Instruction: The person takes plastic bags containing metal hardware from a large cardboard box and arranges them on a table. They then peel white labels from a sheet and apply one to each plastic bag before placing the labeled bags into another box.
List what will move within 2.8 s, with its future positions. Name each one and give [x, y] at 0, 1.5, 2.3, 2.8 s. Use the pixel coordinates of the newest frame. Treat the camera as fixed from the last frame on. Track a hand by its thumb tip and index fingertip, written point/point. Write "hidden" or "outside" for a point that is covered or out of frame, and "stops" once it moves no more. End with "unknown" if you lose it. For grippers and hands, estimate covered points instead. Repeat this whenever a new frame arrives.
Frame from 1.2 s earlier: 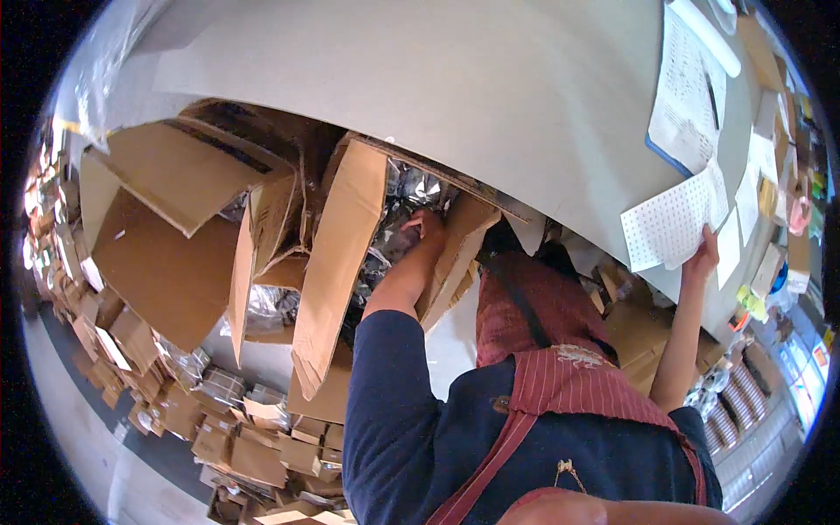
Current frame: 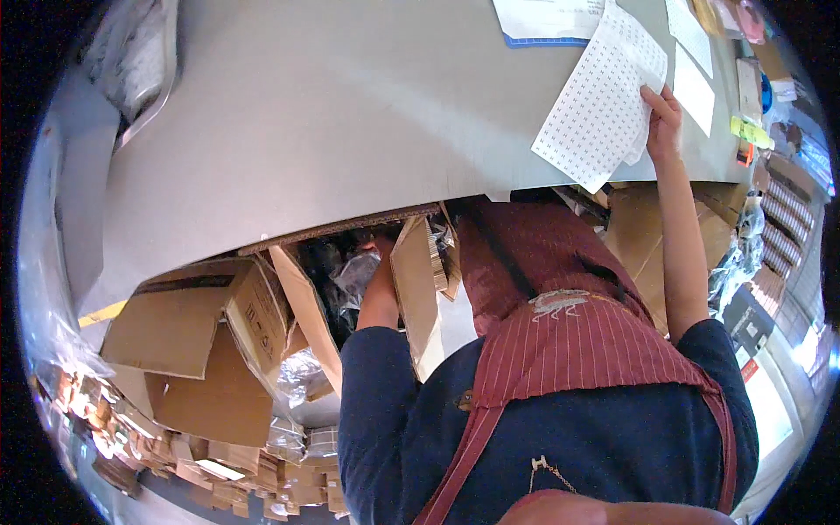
white label sheet: [601, 100] [611, 89] [655, 92] [652, 112]
bunch of silvery plastic hardware bags: [356, 273] [360, 161] [513, 34] [520, 39]
left hand: [387, 235]/[376, 231] [450, 126]/[431, 58] [585, 85]/[583, 57] outside
right hand: [646, 89]/[640, 75] [641, 83]/[620, 60] [701, 90]/[684, 66] [693, 122]/[683, 104]

